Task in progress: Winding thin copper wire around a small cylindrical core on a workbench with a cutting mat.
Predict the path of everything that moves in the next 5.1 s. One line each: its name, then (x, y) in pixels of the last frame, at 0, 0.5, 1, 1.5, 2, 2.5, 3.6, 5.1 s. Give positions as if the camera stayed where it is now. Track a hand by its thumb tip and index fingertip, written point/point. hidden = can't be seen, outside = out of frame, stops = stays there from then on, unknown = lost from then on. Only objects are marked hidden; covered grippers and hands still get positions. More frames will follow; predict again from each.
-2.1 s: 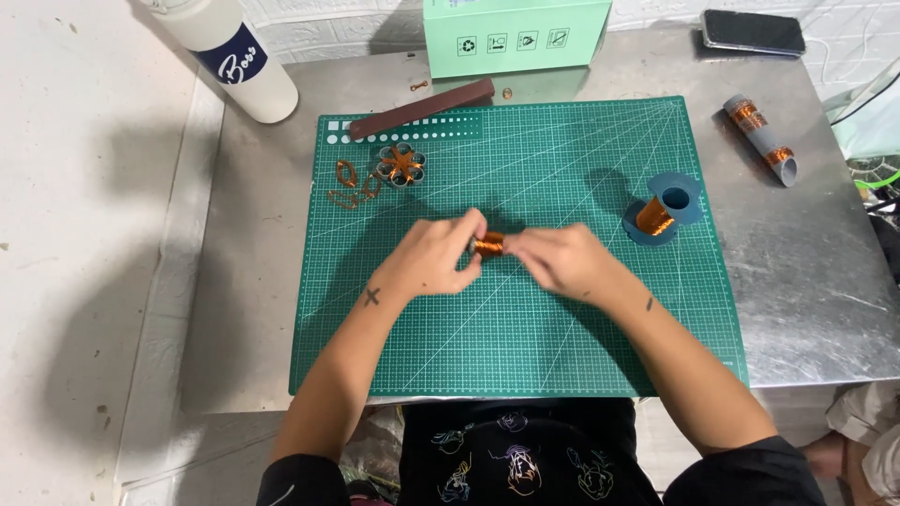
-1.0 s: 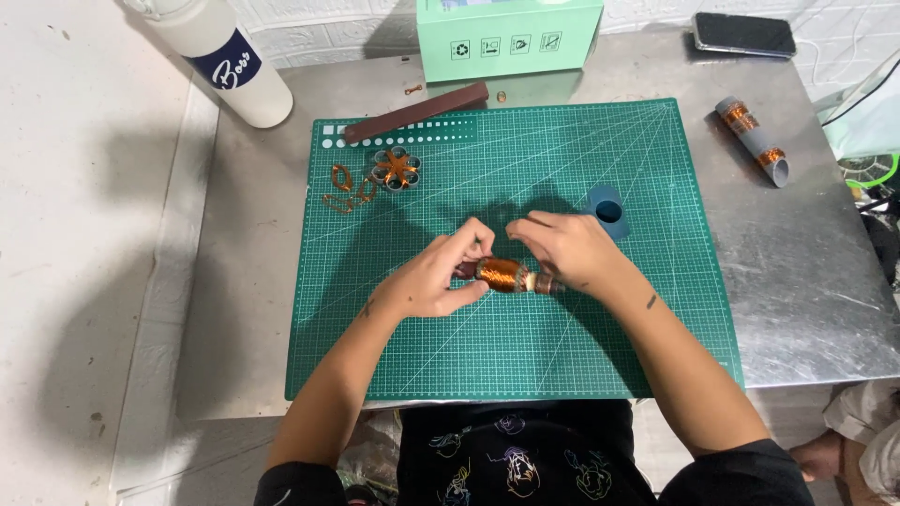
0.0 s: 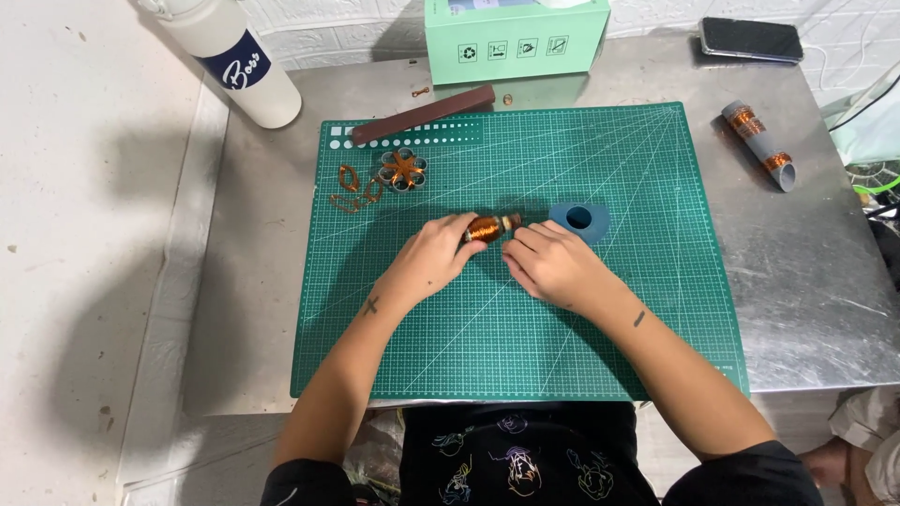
copper-wound cylindrical rotor core: (484, 228) (507, 283) (483, 235) (458, 194) (391, 162) (256, 151) (283, 153) (341, 150)
blue spool of copper wire: (577, 225) (577, 225) (555, 237) (538, 245) (545, 272) (617, 260) (674, 256) (670, 175)
left hand: (481, 243)/(476, 218) (511, 296)/(510, 283) (492, 258)/(498, 230) (462, 207)/(466, 194) (399, 168)/(405, 164) (264, 152)/(275, 158) (288, 156)/(299, 165) (348, 160)/(358, 161)
right hand: (505, 255)/(513, 257) (509, 250)/(518, 251) (519, 244)/(522, 246) (527, 232)/(535, 203) (527, 283)/(522, 231) (597, 270)/(589, 207) (293, 334)/(297, 276) (667, 195)/(656, 186)

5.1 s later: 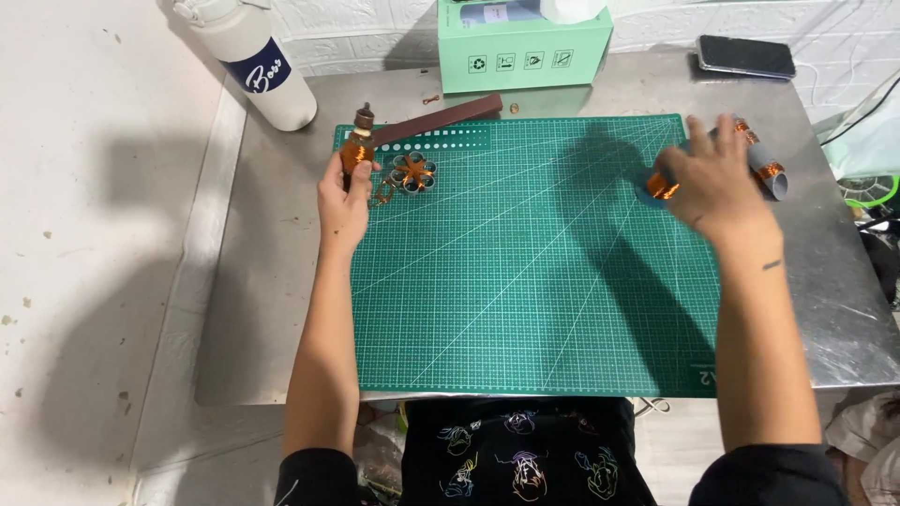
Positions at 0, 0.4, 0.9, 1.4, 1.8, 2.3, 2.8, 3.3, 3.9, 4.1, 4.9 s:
copper-wound cylindrical rotor core: (357, 150) (458, 187) (471, 200) (487, 238) (502, 252) (515, 256) (482, 228) (511, 270) (478, 219) (480, 232) (500, 245)
left hand: (364, 159)/(372, 161) (460, 200)/(465, 187) (472, 212)/(476, 205) (485, 238)/(491, 226) (493, 265)/(496, 241) (506, 271)/(515, 238) (475, 246)/(484, 215) (497, 288)/(492, 268) (469, 237)/(458, 224) (467, 248)/(461, 233) (492, 259)/(479, 243)
right hand: (664, 199)/(654, 191) (476, 225)/(479, 185) (496, 241)/(486, 240) (507, 232)/(499, 233) (513, 227)/(506, 233) (509, 246)/(498, 252) (499, 252)/(494, 255) (512, 241)/(504, 251) (496, 255)/(488, 260) (494, 261)/(491, 264) (509, 247)/(497, 237)

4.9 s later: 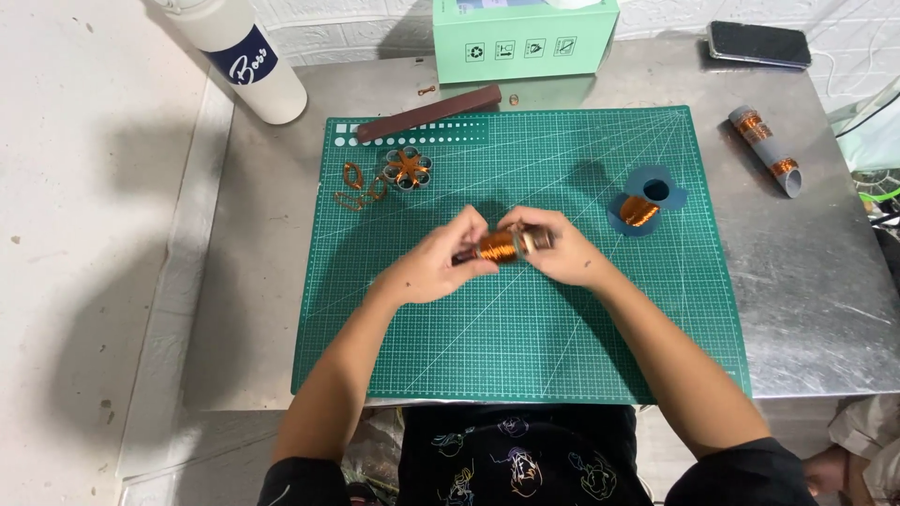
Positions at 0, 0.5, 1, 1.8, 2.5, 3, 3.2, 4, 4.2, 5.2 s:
copper-wound cylindrical rotor core: (499, 247) (482, 232) (490, 238) (505, 213) (500, 212) (483, 250) (490, 268) (487, 218) (486, 213) (357, 155)
blue spool of copper wire: (645, 202) (645, 202) (645, 202) (645, 202) (645, 202) (645, 202) (645, 202) (645, 202) (645, 202) (558, 262)
left hand: (490, 262)/(476, 246) (473, 254)/(472, 233) (481, 242)/(487, 237) (511, 241)/(493, 181) (498, 226)/(503, 181) (482, 255)/(496, 254) (491, 281)/(495, 274) (495, 234)/(490, 230) (496, 218)/(494, 228) (356, 146)/(371, 165)
right hand: (508, 248)/(495, 238) (491, 248)/(493, 247) (496, 261)/(495, 231) (509, 227)/(504, 194) (513, 223)/(503, 194) (514, 234)/(510, 231) (515, 240)/(515, 237) (506, 238)/(502, 232) (504, 241)/(502, 236) (544, 278)/(533, 213)

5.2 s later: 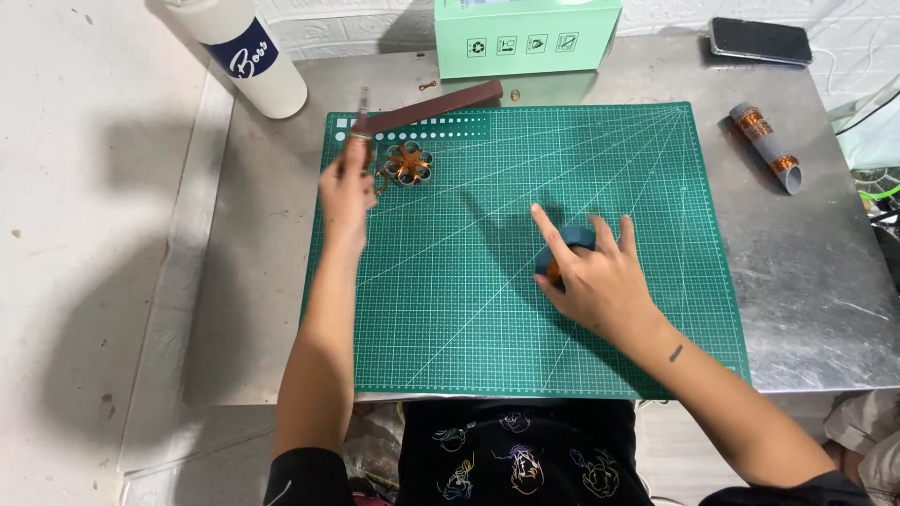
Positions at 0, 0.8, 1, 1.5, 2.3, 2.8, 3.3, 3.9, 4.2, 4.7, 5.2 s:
copper-wound cylindrical rotor core: (359, 150) (222, 159) (220, 163) (349, 150) (485, 228) (506, 274) (494, 231) (497, 282) (512, 267) (483, 229) (506, 254)
blue spool of copper wire: (562, 256) (660, 215) (657, 224) (665, 214) (677, 198) stops
left hand: (358, 141)/(372, 160) (211, 151)/(239, 175) (209, 156)/(243, 170) (348, 144)/(367, 153) (501, 237)/(499, 238) (518, 289)/(504, 289) (498, 247)/(496, 240) (506, 298)/(494, 305) (521, 278)/(502, 289) (479, 237)/(495, 242) (504, 266)/(503, 272)
right hand: (545, 274)/(536, 209) (632, 213)/(658, 148) (635, 224)/(655, 154) (618, 204)/(640, 149) (521, 226)/(525, 231) (519, 242)/(521, 244) (510, 251)/(513, 253) (506, 247)/(506, 249) (516, 245)/(515, 244) stops

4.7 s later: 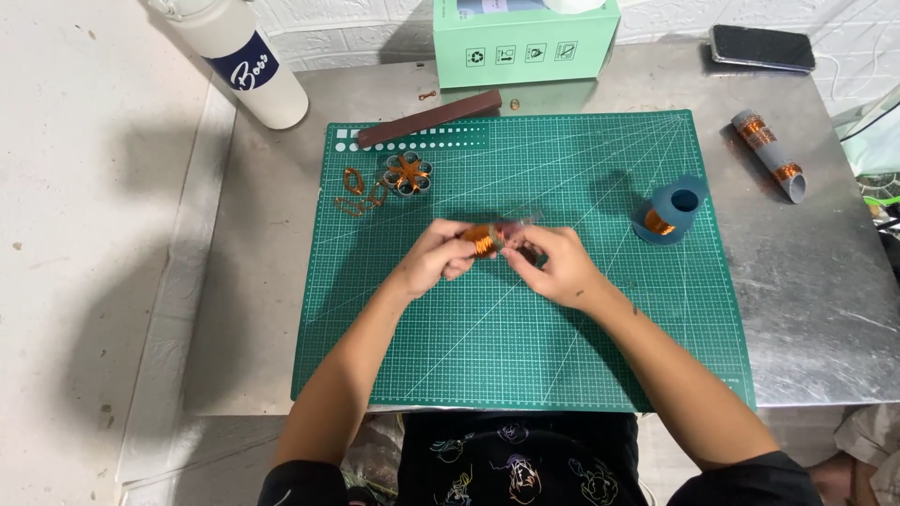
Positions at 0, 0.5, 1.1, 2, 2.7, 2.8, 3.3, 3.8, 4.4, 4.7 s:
copper-wound cylindrical rotor core: (481, 240) (505, 264) (489, 297) (481, 229) (485, 268) (484, 264) (472, 222) (471, 219) (462, 208) (429, 186)
blue spool of copper wire: (669, 211) (669, 211) (669, 211) (669, 211) (669, 211) (669, 211) (669, 211) (669, 211) (537, 233) (523, 258)
left hand: (477, 248)/(493, 253) (502, 277)/(502, 282) (483, 306)/(478, 316) (480, 240)/(481, 247) (483, 278)/(465, 286) (486, 273)/(466, 279) (475, 236)/(460, 231) (487, 232)/(475, 231) (482, 215)/(464, 220) (451, 191)/(442, 204)
right hand: (508, 254)/(508, 254) (512, 256)/(512, 253) (503, 253)/(501, 253) (506, 251)/(499, 249) (492, 263)/(498, 265) (493, 262)/(495, 262) (492, 260)/(489, 252) (488, 278)/(484, 240) (516, 247)/(517, 215) (512, 264)/(504, 215)

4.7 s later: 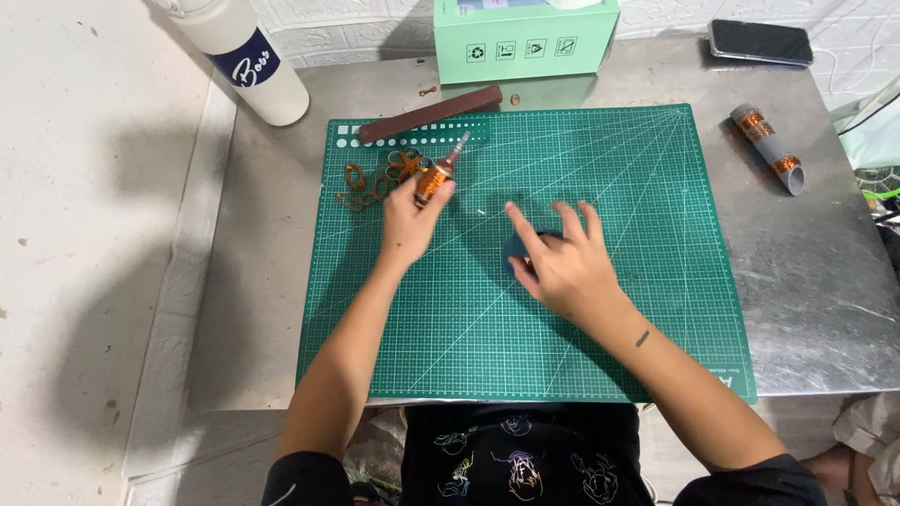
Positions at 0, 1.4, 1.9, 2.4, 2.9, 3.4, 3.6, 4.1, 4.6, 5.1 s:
copper-wound cylindrical rotor core: (432, 181) (341, 158) (409, 172) (463, 194) (443, 187) (460, 199) (462, 208) (492, 268) (486, 232) (467, 209)
blue spool of copper wire: (527, 252) hidden (687, 199) stops
left hand: (454, 186)/(445, 199) (356, 151)/(367, 163) (424, 170)/(429, 188) (463, 185)/(488, 203) (449, 180)/(467, 199) (478, 204)/(466, 221) (486, 212)/(473, 227) (503, 288)/(499, 284) (491, 256)/(492, 240) (478, 228)/(467, 230)
right hand: (516, 258)/(508, 209) (620, 210)/(633, 225) (504, 257)/(496, 230) (417, 382)/(371, 343) (431, 312)/(397, 308) (490, 235)/(491, 221) (498, 236)/(494, 241) (506, 227)/(499, 224) (510, 232)/(509, 228) (502, 239)/(499, 240)

